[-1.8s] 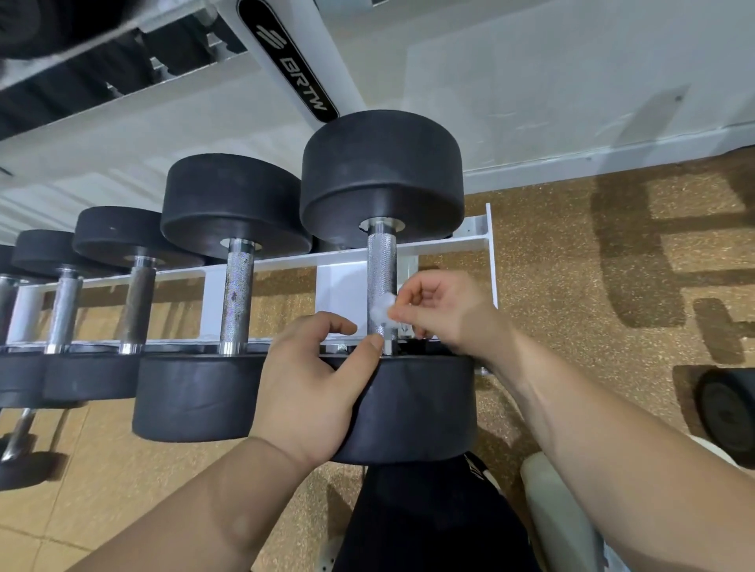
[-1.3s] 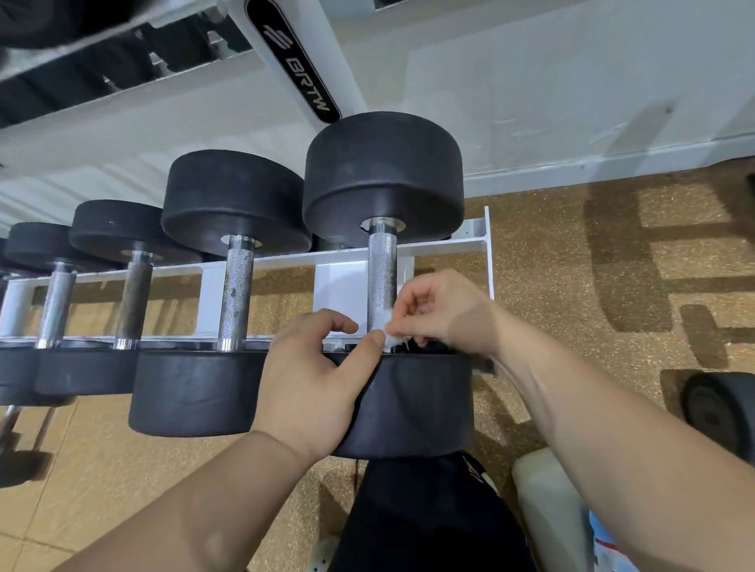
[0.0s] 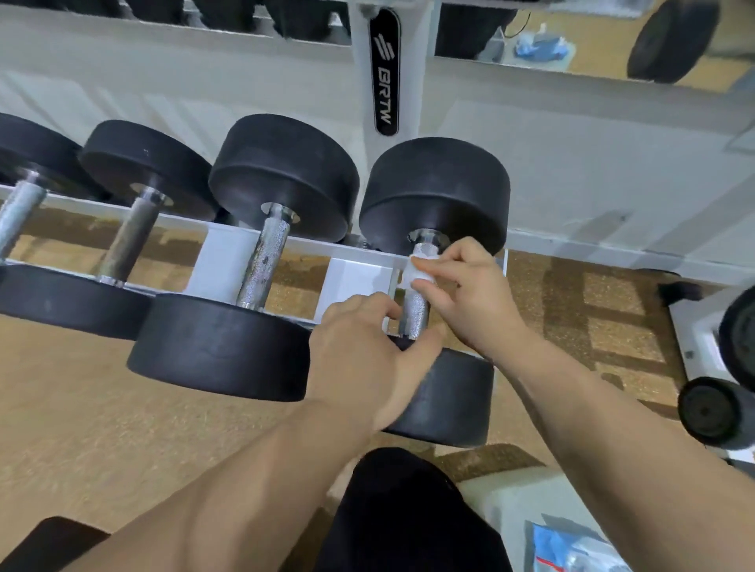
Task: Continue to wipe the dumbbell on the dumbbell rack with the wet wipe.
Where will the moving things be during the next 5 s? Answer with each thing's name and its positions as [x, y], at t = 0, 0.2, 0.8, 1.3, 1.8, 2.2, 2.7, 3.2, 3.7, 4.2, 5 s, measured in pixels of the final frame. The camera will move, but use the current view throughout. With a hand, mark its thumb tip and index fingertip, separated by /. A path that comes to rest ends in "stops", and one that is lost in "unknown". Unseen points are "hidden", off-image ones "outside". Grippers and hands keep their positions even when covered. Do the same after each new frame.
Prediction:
small white wet wipe: [415, 268] [411, 270] [404, 313] [396, 309] [393, 312] [396, 310] [406, 315] [299, 255] [315, 255] [270, 236] [248, 256]
left hand: [440, 324]/[408, 322] [422, 321]/[403, 321] [407, 349]/[412, 320] [408, 355]/[412, 327] [400, 412]/[397, 337] [392, 414]/[395, 342] [379, 412]/[379, 338] [215, 275]/[212, 272] [200, 277]/[199, 279] [196, 277]/[199, 280] [183, 277]/[192, 280]
right hand: [416, 285]/[415, 261] [418, 267]/[412, 255] [409, 321]/[396, 331] [407, 316]/[398, 319] [398, 310]/[397, 314] [406, 320]/[395, 322] [416, 310]/[398, 310] [300, 260]/[287, 237] [312, 257]/[309, 247] [282, 232]/[270, 221] [259, 265]/[248, 260]

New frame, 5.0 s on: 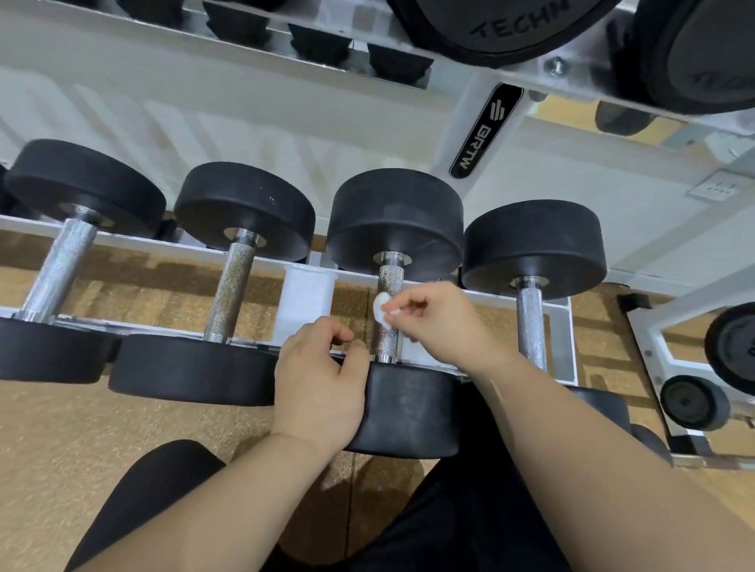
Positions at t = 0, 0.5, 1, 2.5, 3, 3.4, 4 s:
small white wet wipe: [382, 308] [379, 317] [374, 328] [367, 323] [361, 342] [368, 303] [384, 311]
left hand: [353, 341]/[354, 342] [352, 342]/[356, 346] [354, 342]/[355, 349] [336, 370]/[338, 359] [339, 370]/[340, 356] [337, 368]/[340, 360] [377, 332]/[374, 337]
right hand: [391, 316]/[386, 314] [389, 325]/[385, 323] [386, 332]/[383, 335] [373, 329]/[373, 329] [370, 348]/[371, 350] [372, 306]/[377, 310] [400, 325]/[403, 329]

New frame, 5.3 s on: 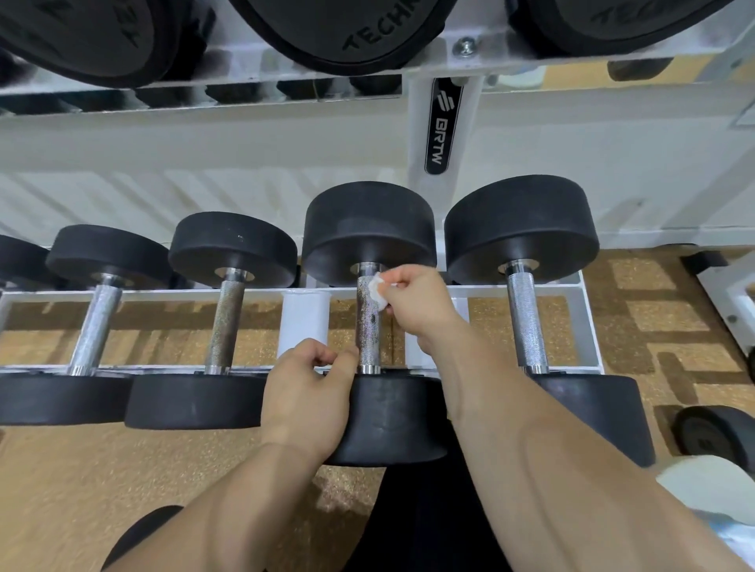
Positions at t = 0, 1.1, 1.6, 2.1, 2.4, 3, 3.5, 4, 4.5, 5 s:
small white wet wipe: [376, 292] [368, 324] [373, 313] [369, 315] [373, 357] [368, 341] [308, 329] [242, 316] [208, 308] [216, 307]
left hand: [348, 341]/[336, 371] [349, 341]/[336, 375] [348, 342]/[337, 373] [350, 342]/[339, 372] [348, 343]/[339, 371] [347, 343]/[335, 375] [340, 345]/[332, 360] [172, 347]/[178, 357] [173, 354]/[178, 354] [176, 353]/[181, 351]
right hand: [378, 286]/[373, 283] [367, 323]/[377, 316] [371, 313]/[372, 301] [367, 316]/[371, 308] [377, 355]/[378, 346] [366, 343]/[374, 334] [362, 347]/[356, 349] [239, 304]/[237, 304] [206, 305]/[204, 299] [216, 300]/[212, 298]

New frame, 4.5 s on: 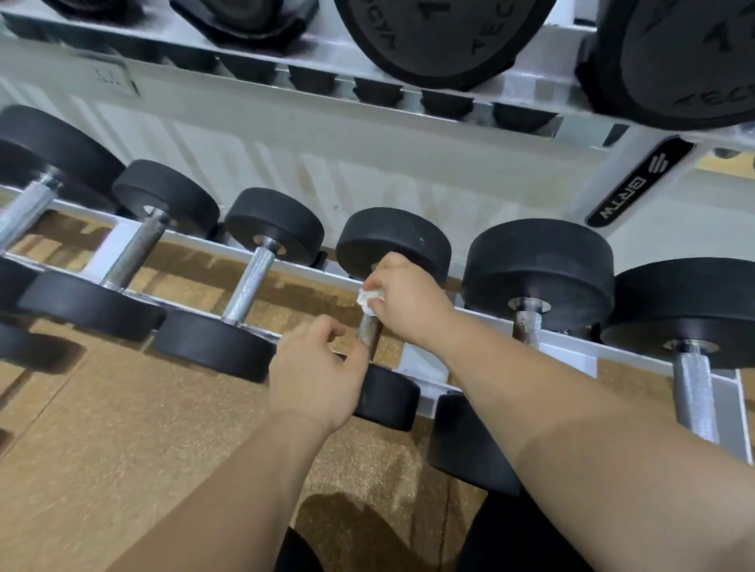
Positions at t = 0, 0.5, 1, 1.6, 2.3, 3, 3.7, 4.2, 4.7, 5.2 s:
small white wet wipe: [368, 300] [372, 301] [372, 302] [361, 316] [370, 319] [382, 292] [374, 312] [368, 305] [376, 288] [354, 332]
left hand: [358, 339]/[347, 338] [357, 339]/[347, 335] [358, 332]/[345, 331] [322, 324]/[307, 329] [331, 327]/[314, 333] [322, 322]/[318, 337] [326, 318]/[328, 346] [330, 315]/[332, 347] [315, 315]/[326, 341] [325, 329]/[309, 333]
right hand: [370, 297]/[364, 290] [377, 294]/[369, 291] [375, 299]/[367, 295] [367, 320]/[357, 315] [370, 316]/[363, 308] [388, 290]/[381, 284] [376, 312]/[366, 298] [365, 310]/[360, 308] [374, 296]/[369, 296] [360, 334]/[352, 345]

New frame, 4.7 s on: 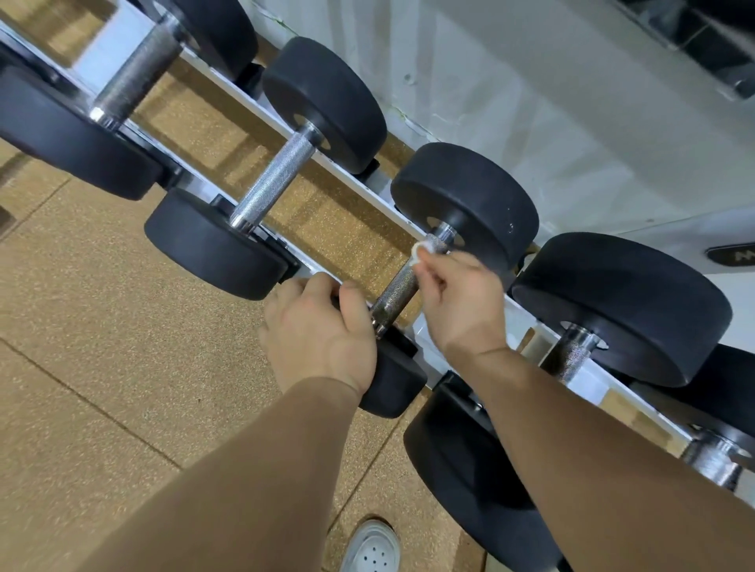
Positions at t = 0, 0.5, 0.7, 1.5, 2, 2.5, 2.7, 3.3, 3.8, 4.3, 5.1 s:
small white wet wipe: [422, 250] [379, 296] [416, 255] [400, 252] [378, 302] [370, 318] [414, 297] [418, 314] [420, 269] [410, 288] [427, 279]
left hand: [341, 281]/[344, 298] [347, 288]/[328, 276] [349, 291]/[327, 278] [333, 300]/[329, 278] [345, 297]/[329, 276] [343, 295]/[330, 269] [346, 287]/[336, 269] [407, 318]/[413, 329] [429, 258]/[431, 268] [407, 289]/[423, 281] [427, 268]/[439, 282]
right hand: [416, 261]/[410, 255] [385, 306]/[371, 305] [414, 266]/[412, 247] [398, 256]/[395, 253] [382, 304]/[376, 299] [371, 314]/[376, 318] [421, 305]/[417, 311] [409, 329]/[410, 321] [414, 350]/[415, 341] [409, 346]/[412, 343] [406, 343]/[410, 342]

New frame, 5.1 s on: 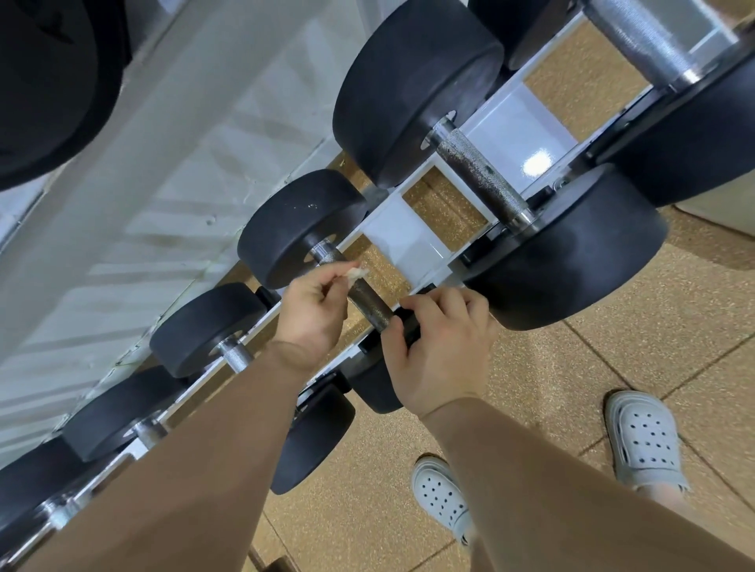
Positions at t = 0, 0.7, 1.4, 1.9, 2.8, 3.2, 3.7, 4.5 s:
small white wet wipe: [355, 276] [366, 285] [371, 291] [378, 293] [392, 295] [386, 293] [372, 288] [391, 304]
left hand: [344, 275]/[359, 265] [355, 280]/[363, 268] [365, 295]/[370, 280] [368, 285]/[373, 283] [380, 303]/[385, 308] [375, 305]/[386, 299] [359, 289]/[371, 287] [375, 315]/[386, 315]

